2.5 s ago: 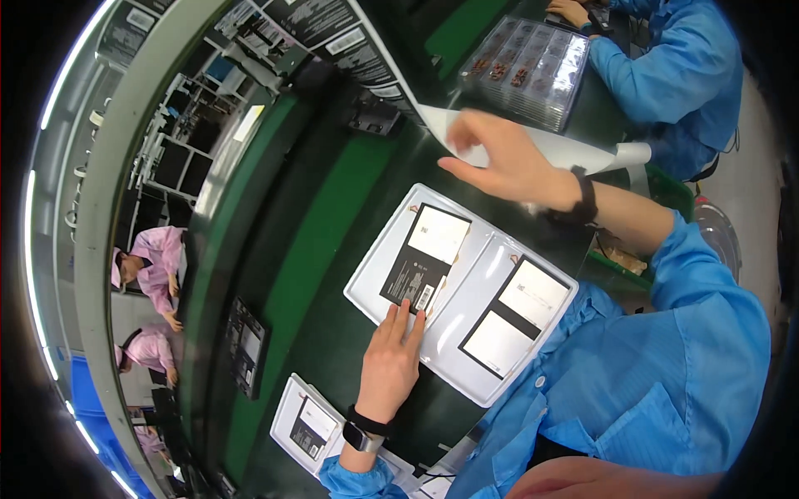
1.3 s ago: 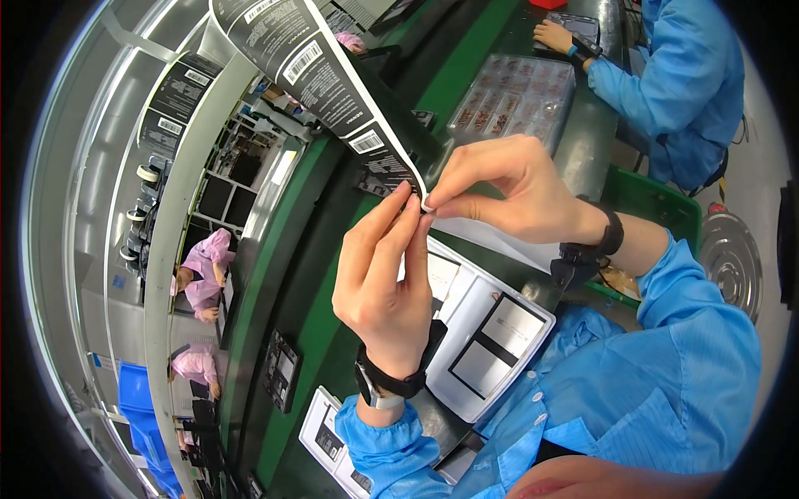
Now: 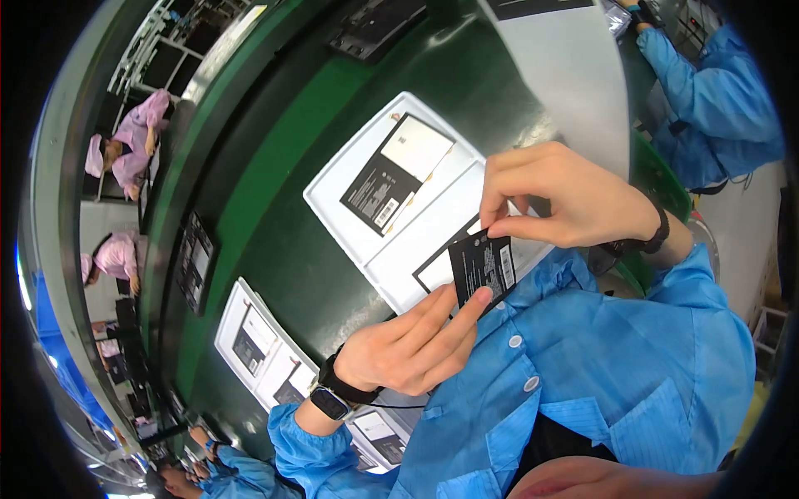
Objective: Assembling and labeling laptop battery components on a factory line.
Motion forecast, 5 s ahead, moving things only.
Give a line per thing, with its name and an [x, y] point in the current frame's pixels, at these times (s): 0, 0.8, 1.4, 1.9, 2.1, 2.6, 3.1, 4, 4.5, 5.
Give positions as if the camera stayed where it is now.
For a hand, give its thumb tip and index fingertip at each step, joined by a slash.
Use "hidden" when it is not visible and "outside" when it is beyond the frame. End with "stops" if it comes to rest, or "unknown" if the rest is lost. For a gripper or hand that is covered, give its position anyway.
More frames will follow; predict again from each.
black barcode label: [482, 267] [484, 224] [446, 267] stops
silver battery with black edges: [397, 173] [397, 173] [397, 173] [397, 173] [397, 173] [397, 173] [397, 173] [397, 173] [397, 173] [402, 158]
left hand: [448, 321]/[464, 314] [460, 299]/[408, 259] [443, 315]/[424, 289] [442, 316]/[426, 289] unknown
right hand: [501, 235]/[500, 221] [515, 210]/[519, 206] [477, 250]/[482, 249] [474, 252]/[480, 250] [475, 251]/[481, 250] [475, 251]/[480, 249] [473, 252]/[480, 251] [460, 250]/[478, 242] [476, 321]/[435, 259] [463, 219]/[455, 183]

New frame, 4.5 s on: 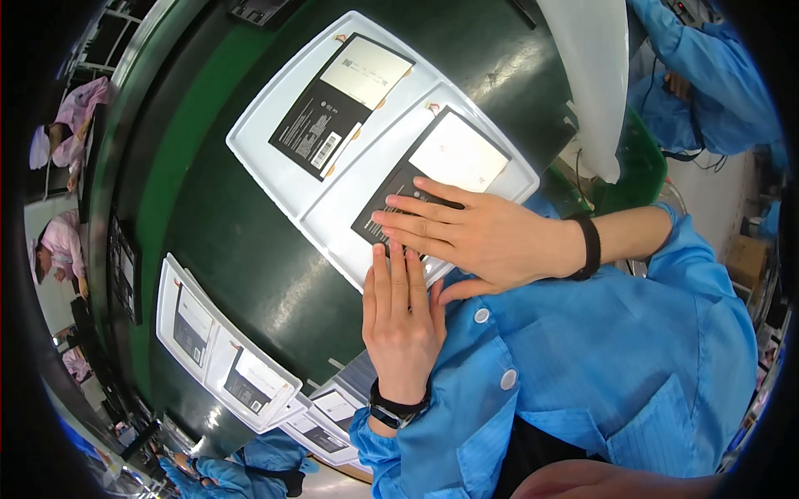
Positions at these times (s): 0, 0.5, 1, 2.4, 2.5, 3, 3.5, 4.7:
silver battery with black edges: [342, 106] [350, 94] [320, 79] [288, 76] [306, 74] [332, 74] [261, 77] [305, 134]
tan adhesive liner strips: hidden hidden hidden [408, 4] [374, 25] [356, 90] [335, 74] [587, 170]
left hand: [428, 285]/[411, 251] [359, 141]/[317, 113] [305, 70]/[289, 64] [245, 51]/[319, 14] [262, 48]/[316, 10] [262, 43]/[327, 3] [191, 72]/[252, 28] [311, 132]/[363, 71]
right hand: [449, 292]/[394, 217] [431, 163]/[419, 118] [407, 43]/[398, 27] [441, 32]/[430, 23] [424, 61]/[414, 46] [386, 80]/[396, 74] [377, 134]/[388, 120] [603, 170]/[608, 174]

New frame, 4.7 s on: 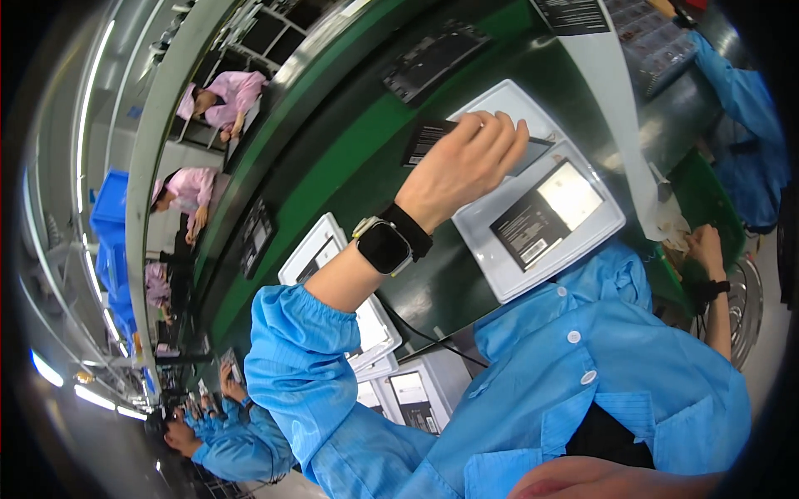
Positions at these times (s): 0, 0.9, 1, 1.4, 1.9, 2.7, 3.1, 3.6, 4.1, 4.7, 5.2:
silver battery with black edges: [477, 147] [426, 181] [417, 179] [422, 113] [444, 12] [436, 20] [414, 47] [405, 64] [384, 79] stops
left hand: [483, 145]/[517, 116] [438, 172]/[461, 134] [434, 170]/[456, 131] [439, 152]/[415, 88] [408, 63]/[373, 49] [418, 75]/[415, 80] [407, 76]/[403, 78] [403, 133]/[370, 88] [401, 140]/[373, 94] [396, 143]/[372, 99] [425, 114]/[401, 84]
right hand: [690, 238]/[695, 242] [561, 60]/[546, 66] [577, 43]/[568, 51] [481, 33]/[483, 47] outside [460, 4]/[460, 2] [426, 33]/[424, 32] [430, 51]/[429, 45] [447, 70]/[427, 49] [451, 86]/[423, 53] [434, 105]/[411, 77]

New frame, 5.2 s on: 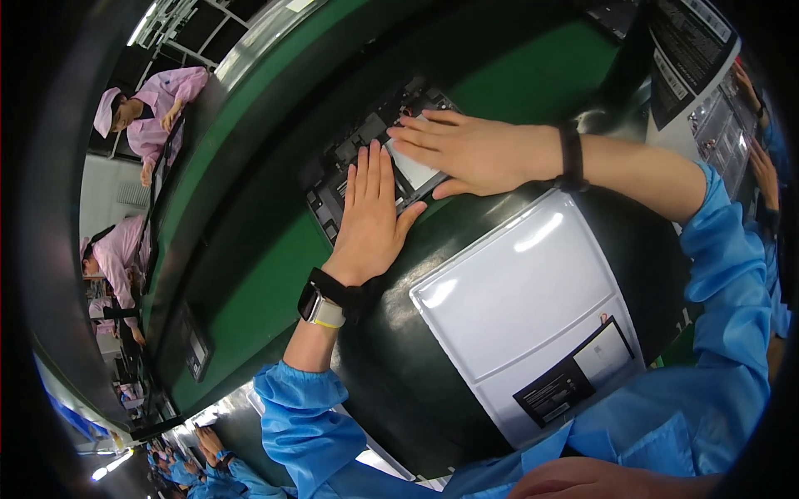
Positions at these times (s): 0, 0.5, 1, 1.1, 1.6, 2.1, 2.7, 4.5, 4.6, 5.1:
black barcode label: [553, 393] [553, 393] [553, 393] [553, 393] [553, 393] [553, 393] [553, 393] [569, 386] [549, 400] [522, 313]
silver battery with black edges: [576, 373] [576, 373] [576, 373] [576, 373] [576, 373] [576, 373] [576, 373] [578, 354] [563, 362] [522, 274]
left hand: [418, 203]/[383, 149] [382, 221]/[342, 175] [353, 186]/[315, 159] [364, 177]/[326, 144] [317, 225]/[321, 201] [345, 218]/[352, 202] [357, 218]/[363, 203] [569, 370]/[555, 343] [557, 361]/[543, 345] [495, 266]/[491, 246]
right hand: [435, 192]/[400, 140] [449, 175]/[413, 127] [399, 147]/[393, 121] [413, 140]/[411, 119] [535, 222]/[516, 181] [545, 220]/[525, 189] [549, 220]/[530, 189] [566, 195]/[542, 168] [559, 207]/[539, 180] [582, 230]/[569, 226]

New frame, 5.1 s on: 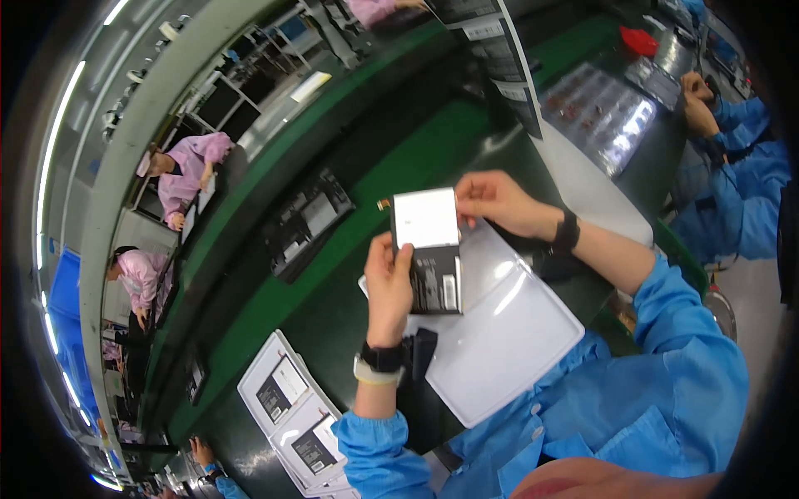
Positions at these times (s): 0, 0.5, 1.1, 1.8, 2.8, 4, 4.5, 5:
silver battery with black edges: [428, 249] [411, 242] [429, 243] [396, 250] [319, 276] [340, 275] [330, 275] [329, 270]
tan adhesive liner strips: hidden [434, 200] [424, 217] [407, 248] [387, 293] [376, 293] [625, 250] [659, 293]
left hand: [406, 244]/[405, 235] [386, 235]/[395, 230] [429, 234]/[412, 223] [383, 231]/[384, 223] [281, 281]/[315, 243] [294, 282]/[329, 232] [273, 284]/[324, 215] [272, 267]/[334, 209]
right hand: [459, 206]/[453, 208] [463, 196]/[463, 202] [458, 226]/[456, 228] [429, 273]/[427, 262] [401, 322]/[399, 318] [411, 306]/[411, 302] [664, 260]/[667, 260] [671, 280]/[675, 283]

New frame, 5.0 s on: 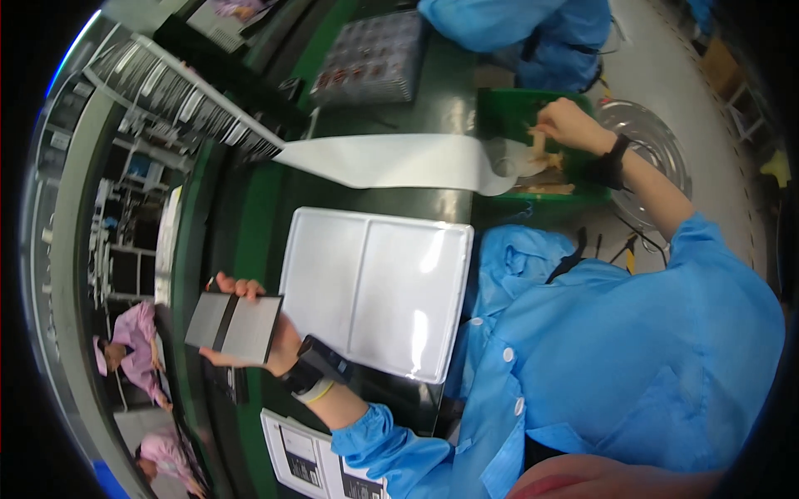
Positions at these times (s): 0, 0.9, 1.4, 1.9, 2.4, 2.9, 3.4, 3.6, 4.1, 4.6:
black barcode label: hidden hidden hidden hidden hidden hidden outside outside [301, 414] [346, 225]
silver battery with black edges: [233, 326] [213, 370] [225, 428] hidden hidden hidden outside [389, 483] [341, 363] [365, 208]
white two-compartment plastic tray: [375, 292] [366, 294] [350, 277] [368, 498] outside outside outside outside hidden hidden
left hand: [198, 350]/[208, 281] [185, 406]/[182, 335] [196, 469]/[180, 386] unknown
right hand: [539, 125]/[546, 125] [420, 229]/[417, 218] [396, 199]/[381, 189] [359, 426]/[330, 417] outside outside [383, 498]/outside [356, 461]/[353, 456] [328, 298]/[328, 293] [383, 146]/[387, 147]

